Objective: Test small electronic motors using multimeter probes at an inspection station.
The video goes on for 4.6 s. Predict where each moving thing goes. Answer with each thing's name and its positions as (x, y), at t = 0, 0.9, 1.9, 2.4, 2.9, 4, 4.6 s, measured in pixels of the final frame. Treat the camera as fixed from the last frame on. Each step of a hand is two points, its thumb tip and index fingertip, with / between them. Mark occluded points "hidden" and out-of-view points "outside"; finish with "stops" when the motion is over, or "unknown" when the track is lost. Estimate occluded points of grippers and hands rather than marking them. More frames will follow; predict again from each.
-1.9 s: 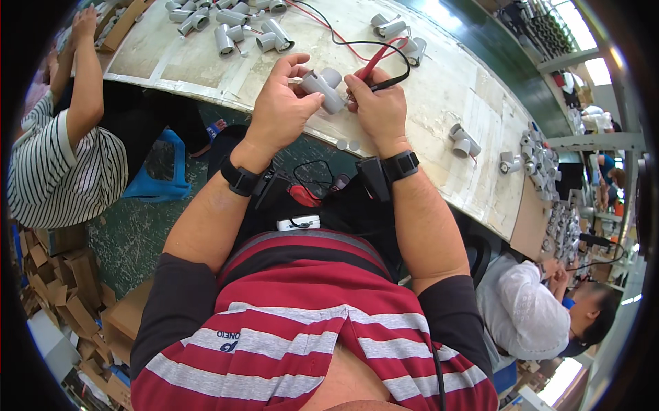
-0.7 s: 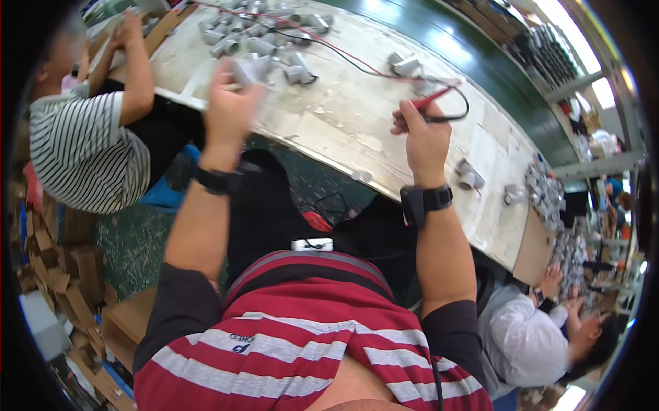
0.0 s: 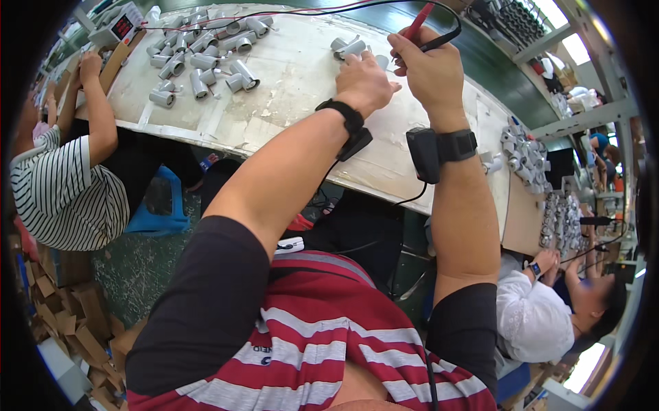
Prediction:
red and black test probes: (422, 33) (354, 97) (344, 97) (344, 96) hidden (346, 101) (409, 14)
gray cylindrical motor: (379, 64) (303, 146) (303, 141) (302, 139) (300, 138) (299, 137) (217, 117)
left hand: (391, 84)/(366, 61) (307, 157)/(309, 120) (307, 150)/(306, 112) (307, 150)/(302, 111) (305, 148)/(298, 109) (313, 145)/(297, 106) (354, 60)/(342, 43)
right hand: (392, 38)/(394, 41) (328, 102)/(329, 103) (319, 105)/(322, 108) (319, 105)/(323, 107) unknown

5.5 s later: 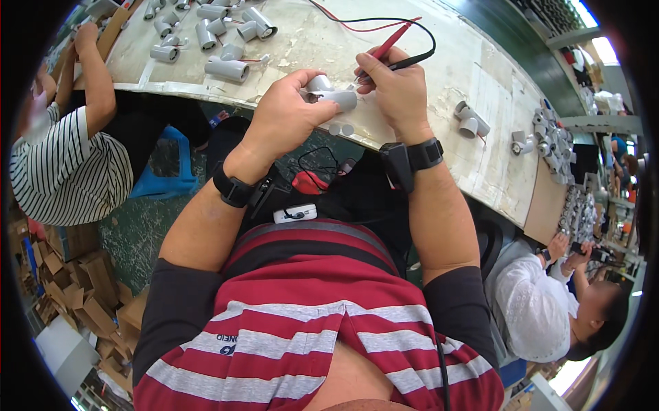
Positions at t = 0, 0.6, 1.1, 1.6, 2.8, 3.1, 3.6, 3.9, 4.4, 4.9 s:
red and black test probes: (389, 54) (384, 58) (385, 60) (382, 60) (384, 62) (381, 62) (429, 30) (422, 35) (411, 43) (379, 52)
gray cylindrical motor: (334, 98) (333, 98) (335, 97) (336, 96) (330, 96) (326, 92) (274, 51) (290, 46) stops
gray cylindrical motor: (472, 120) (472, 120) (472, 120) (472, 120) (472, 120) (472, 120) (472, 120) (434, 114) (343, 108) (329, 109)
left hand: (335, 104)/(325, 82) (335, 105)/(325, 82) (334, 104)/(326, 81) (337, 106)/(330, 82) (327, 108)/(329, 65) (327, 101)/(332, 63) (348, 56)/(354, 42) (474, 129)/(489, 127) (353, 88)/(351, 98) (341, 82)/(336, 100)
right hand: (361, 55)/(361, 59) (356, 61)/(357, 63) (359, 63)/(359, 63) (356, 65)/(358, 66) (355, 67)/(360, 68) (353, 66)/(357, 68) (408, 28)/(411, 31) outside/(451, 1) (380, 49)/(382, 49) (349, 57)/(350, 58)

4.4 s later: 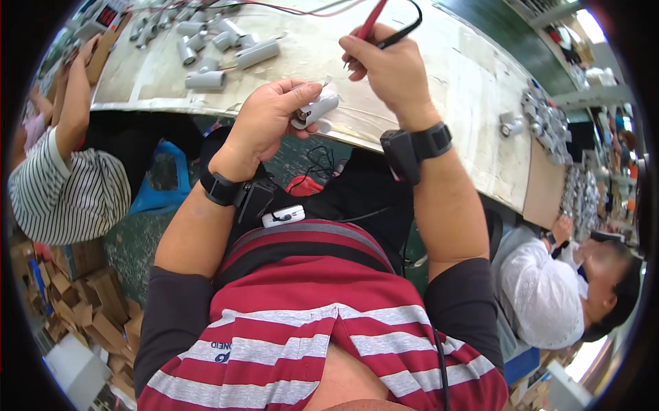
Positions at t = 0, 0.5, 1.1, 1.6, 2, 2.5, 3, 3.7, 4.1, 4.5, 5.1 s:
red and black test probes: (373, 33) (345, 47) (333, 56) (331, 55) (332, 54) (329, 55) (333, 58) (375, 39) outside outside outside
gray cylindrical motor: (316, 107) (302, 109) (301, 108) (300, 108) (301, 108) (297, 106) (296, 99) (268, 73) (253, 67) (238, 61) (238, 61)
gray cylindrical motor: (511, 125) (511, 125) (511, 125) (511, 125) (511, 125) (511, 125) (511, 125) (511, 125) (511, 125) (511, 129) (380, 78)
left hand: (320, 84)/(321, 95) (307, 81)/(307, 99) (307, 81)/(305, 99) (308, 80)/(305, 97) (309, 80)/(306, 96) (306, 80)/(305, 92) (305, 79)/(302, 83) (283, 73)/(278, 45) (277, 65)/(281, 31) (499, 140)/(517, 114) (378, 87)/(400, 60)
right hand: (343, 43)/(346, 43) (315, 56)/(318, 57) (309, 66)/(314, 68) (309, 67)/(315, 68) (309, 67)/(316, 69) (308, 67)/(314, 69) (310, 67)/(315, 69) (342, 41)/(342, 46) (355, 1)/(363, 5) outside outside

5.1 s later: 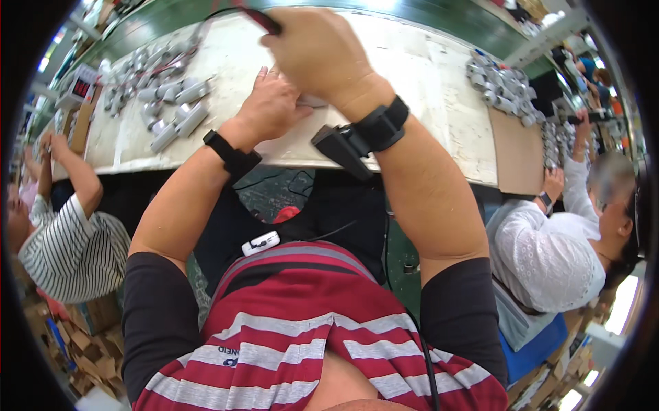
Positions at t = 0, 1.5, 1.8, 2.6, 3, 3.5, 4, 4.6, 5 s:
red and black test probes: (263, 21) (275, 107) (271, 109) (271, 103) (272, 107) (270, 109) (289, 93) (320, 47) (290, 85)
gray cylindrical motor: (312, 101) (254, 167) (254, 166) (237, 155) (239, 157) (226, 144) (216, 127) (189, 108) (189, 108)
gray cylindrical motor: hidden (260, 90) (260, 90) (260, 90) (260, 90) (260, 90) (260, 90) (272, 93) (246, 144)
left hand: (315, 109)/(328, 78) (241, 149)/(254, 158) (244, 152)/(255, 154) (246, 156)/(227, 137) (245, 154)/(227, 136) (245, 151)/(221, 130) (235, 132)/(220, 115) (284, 99)/(278, 75) (257, 150)/(247, 122)
right hand: (270, 38)/(274, 37) (254, 126)/(259, 124) (252, 126)/(256, 124) (254, 126)/(260, 124) (253, 126)/(260, 126) (251, 126)/(257, 125) (262, 104)/(266, 104) (293, 56)/(297, 57) (267, 97)/(270, 97)

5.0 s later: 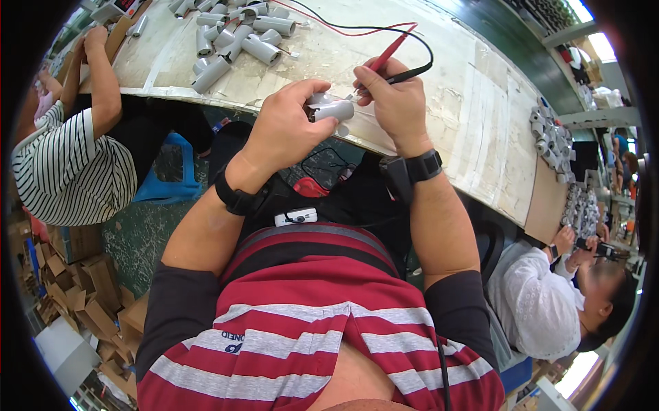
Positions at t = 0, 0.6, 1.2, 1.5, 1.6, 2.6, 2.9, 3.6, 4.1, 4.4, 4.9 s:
red and black test probes: (387, 66) (374, 67) (373, 66) (372, 66) (372, 66) (374, 66) (371, 65) (373, 67) (420, 25) outside (443, 27)
gray cylindrical motor: (332, 109) (331, 107) (325, 106) (325, 107) (326, 108) (326, 100) (331, 97) (334, 94) (273, 64) (279, 64) (279, 64)
gray cylindrical motor: hidden hidden hidden hidden (504, 110) (504, 110) (504, 110) (504, 110) (504, 110) (504, 110) (437, 124)
left hand: (331, 119)/(327, 85) (331, 119)/(325, 87) (327, 120)/(323, 88) (326, 120)/(323, 88) (327, 121)/(324, 89) (343, 123)/(345, 88) (338, 118)/(346, 97) (340, 106)/(341, 89) (333, 68)/(340, 46) (481, 117)/(501, 97) (425, 133)/(436, 109)
right hand: (360, 68)/(360, 69) (349, 71)/(350, 73) (347, 71)/(350, 73) (347, 71)/(351, 73) (347, 71)/(351, 73) (349, 71)/(352, 74) (348, 71)/(352, 73) (348, 70)/(351, 75) (399, 26)/(407, 28) (433, 4)/(427, 1) (433, 38)/(440, 34)

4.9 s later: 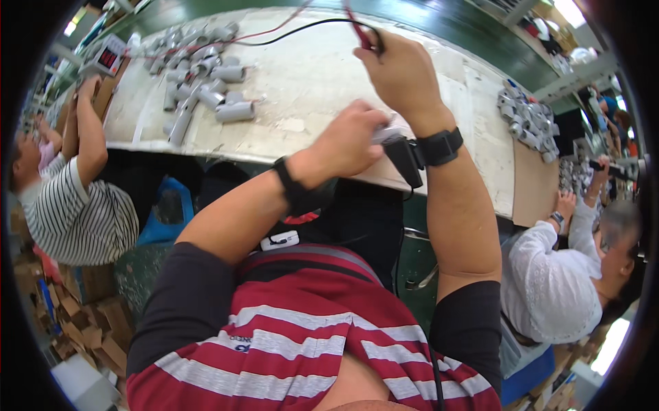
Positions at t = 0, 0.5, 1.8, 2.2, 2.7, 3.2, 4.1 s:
red and black test probes: (366, 37) (321, 99) (307, 102) (306, 101) (305, 102) (305, 103) (308, 98)
gray cylindrical motor: (387, 134) (279, 158) (275, 152) (271, 156) (269, 156) (269, 157) (266, 153)
left hand: (381, 145)/(388, 119) (289, 168)/(285, 145) (286, 164)/(280, 135) (280, 167)/(274, 129) (278, 168)/(271, 130) (278, 168)/(271, 131) (275, 162)/(274, 132)
right hand: (358, 51)/(366, 45) (297, 105)/(299, 106) (288, 119)/(293, 115) (287, 117)/(291, 114) stops

